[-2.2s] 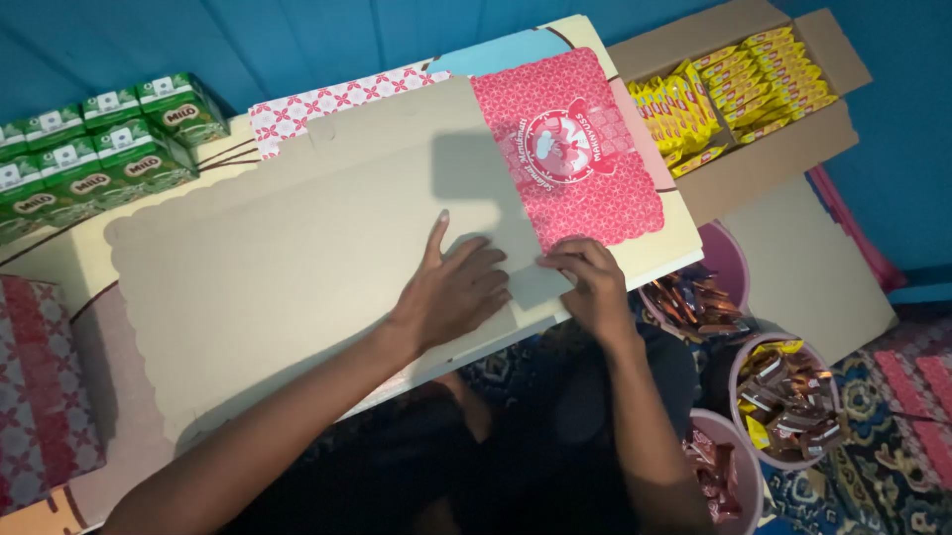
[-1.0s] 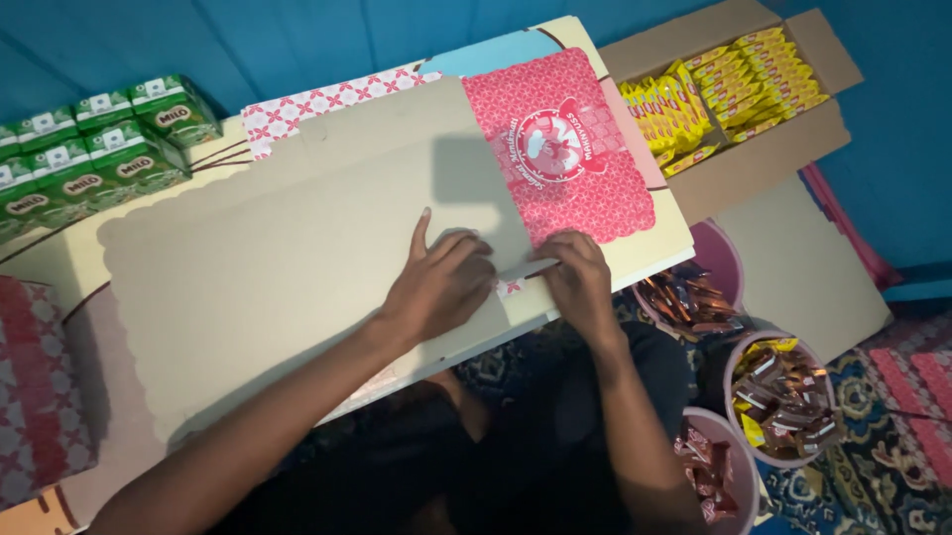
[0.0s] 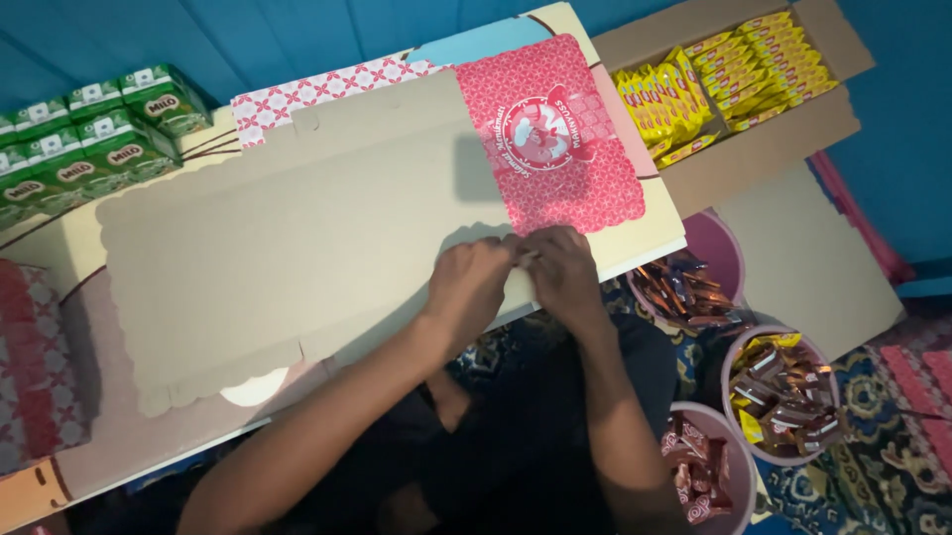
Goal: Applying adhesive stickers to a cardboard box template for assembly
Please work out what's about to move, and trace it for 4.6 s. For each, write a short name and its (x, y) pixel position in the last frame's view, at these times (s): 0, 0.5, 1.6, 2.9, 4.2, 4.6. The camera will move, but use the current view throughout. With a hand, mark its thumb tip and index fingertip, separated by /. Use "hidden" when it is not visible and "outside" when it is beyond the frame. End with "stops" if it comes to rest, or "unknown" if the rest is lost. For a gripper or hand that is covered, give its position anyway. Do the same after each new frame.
left hand: (495, 266)/(510, 254) (501, 256)/(505, 238) (472, 212)/(436, 158) (471, 208)/(436, 158) (469, 211)/(436, 159) (467, 215)/(434, 158)
right hand: (522, 255)/(521, 253) (519, 252)/(523, 247) (512, 268)/(511, 255) (502, 256)/(520, 240) (514, 292)/(497, 268) (516, 306)/(503, 273)

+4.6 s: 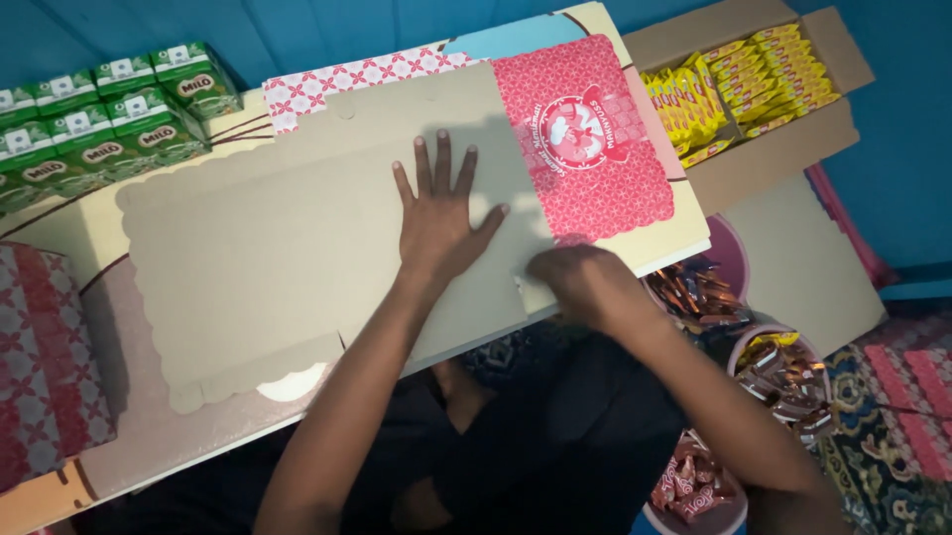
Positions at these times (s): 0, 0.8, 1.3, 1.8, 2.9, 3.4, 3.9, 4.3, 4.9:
left hand: (507, 210)/(474, 151) (506, 209)/(472, 152) (508, 207)/(471, 153) (508, 204)/(474, 152) (510, 203)/(473, 151) (508, 205)/(474, 153) (506, 209)/(471, 151) (505, 205)/(472, 152) (578, 316)/(550, 263)
right hand: (547, 301)/(534, 268) (557, 301)/(529, 269) (535, 258)/(524, 241) (567, 266)/(557, 256) (558, 246)/(565, 248) (533, 272)/(521, 264) (522, 249)/(509, 234) (552, 297)/(547, 268) (605, 260)/(574, 242)

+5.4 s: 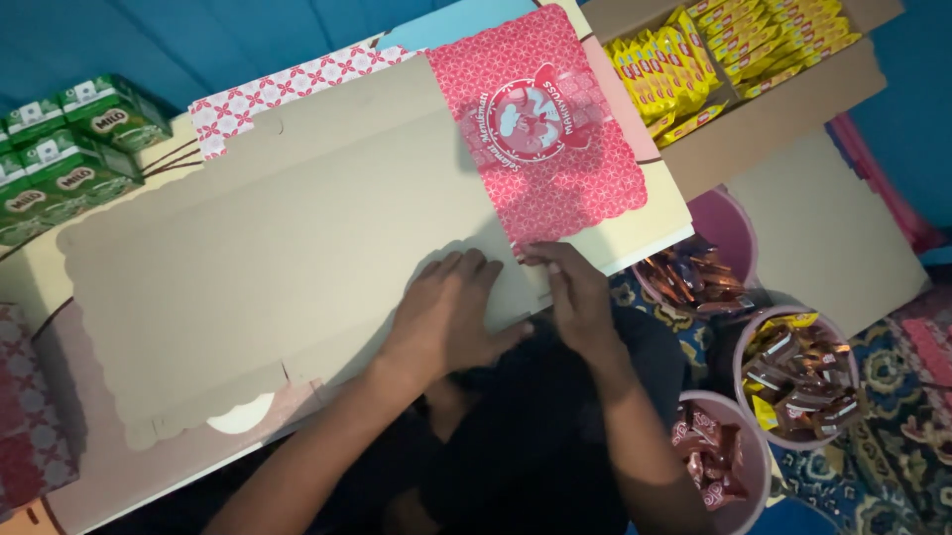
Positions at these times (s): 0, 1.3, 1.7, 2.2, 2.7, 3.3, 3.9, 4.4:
left hand: (520, 336)/(497, 269) (471, 224)/(476, 217) (483, 256)/(476, 221) (485, 255)/(478, 219) (505, 314)/(500, 293) (481, 248)/(481, 229) (473, 238)/(471, 220) (491, 316)/(500, 290)
right hand: (554, 261)/(523, 247) (515, 269)/(507, 259) (515, 269)/(506, 260) (513, 271)/(505, 260) (552, 253)/(533, 253) (528, 265)/(518, 261) (517, 268)/(505, 258) (546, 257)/(531, 263)

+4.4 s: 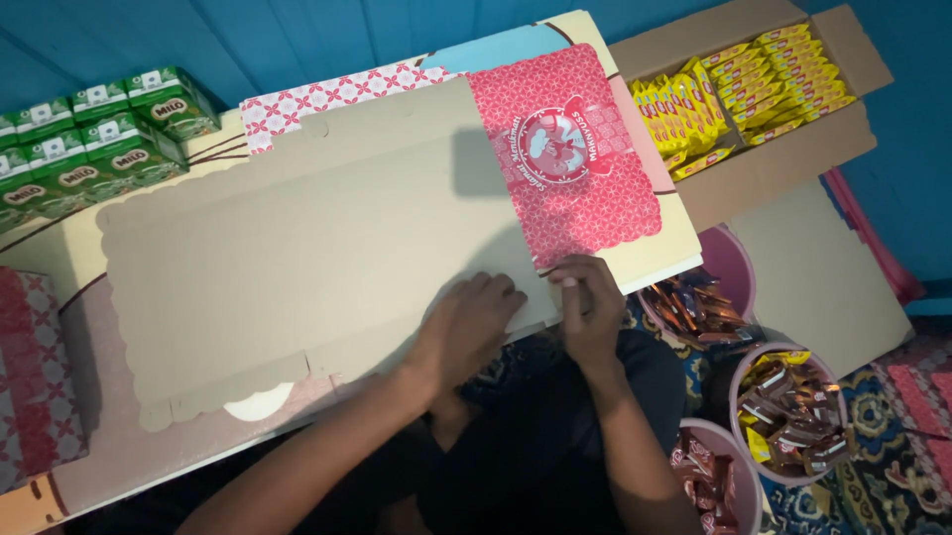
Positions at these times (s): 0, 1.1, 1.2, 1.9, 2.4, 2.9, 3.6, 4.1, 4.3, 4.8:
left hand: (508, 327)/(518, 303) (503, 280)/(485, 220) (503, 280)/(484, 220) (518, 332)/(519, 305) (507, 265)/(504, 232) (506, 269)/(493, 223) (501, 353)/(468, 273) (498, 350)/(468, 272) stops
right hand: (569, 273)/(553, 278) (539, 283)/(528, 271) (539, 283)/(527, 271) (555, 276)/(552, 280) (555, 283)/(539, 280) (553, 279)/(536, 268) (519, 301)/(521, 274) (540, 320)/(520, 287) (541, 299)/(519, 266) (514, 261)/(506, 233)

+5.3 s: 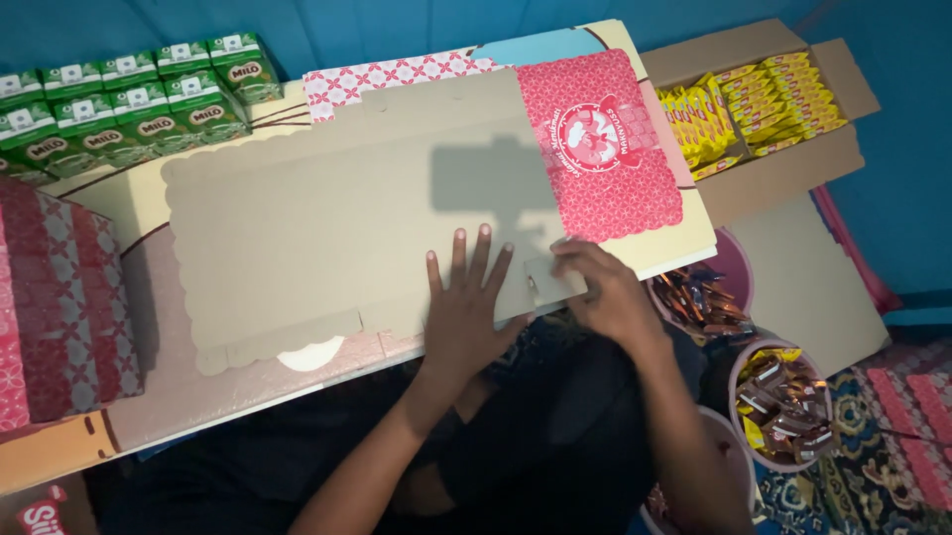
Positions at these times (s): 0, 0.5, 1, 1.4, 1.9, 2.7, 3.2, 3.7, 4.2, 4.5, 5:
left hand: (532, 317)/(510, 247) (520, 331)/(502, 256) (452, 357)/(434, 280) (448, 345)/(422, 273) (449, 340)/(429, 267) (467, 340)/(431, 250) (466, 340)/(431, 248) (462, 345)/(433, 252) (452, 347)/(440, 265) (455, 340)/(441, 281) (453, 327)/(434, 289)
right hand: (564, 289)/(555, 274) (548, 320)/(549, 279) (535, 319)/(535, 267) (521, 323)/(517, 275) (516, 321)/(518, 267) (506, 311)/(509, 263) (504, 311)/(509, 263) (505, 308)/(507, 264) (517, 312)/(514, 262) (517, 322)/(511, 278) (529, 304)/(507, 276)

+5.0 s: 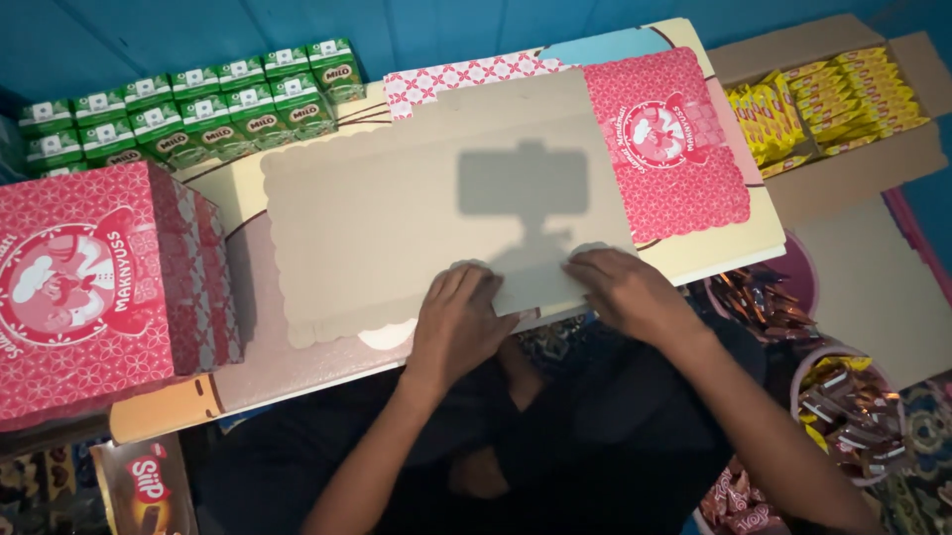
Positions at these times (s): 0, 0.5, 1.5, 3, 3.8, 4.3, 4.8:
left hand: (518, 316)/(501, 279) (498, 286)/(481, 239) (506, 292)/(473, 234) (513, 302)/(467, 234) stops
right hand: (590, 297)/(569, 269) (571, 244)/(562, 239) (549, 266)/(543, 257) (503, 274)/(498, 265) (543, 259)/(545, 248) (574, 272)/(557, 258) (562, 258)/(559, 247)

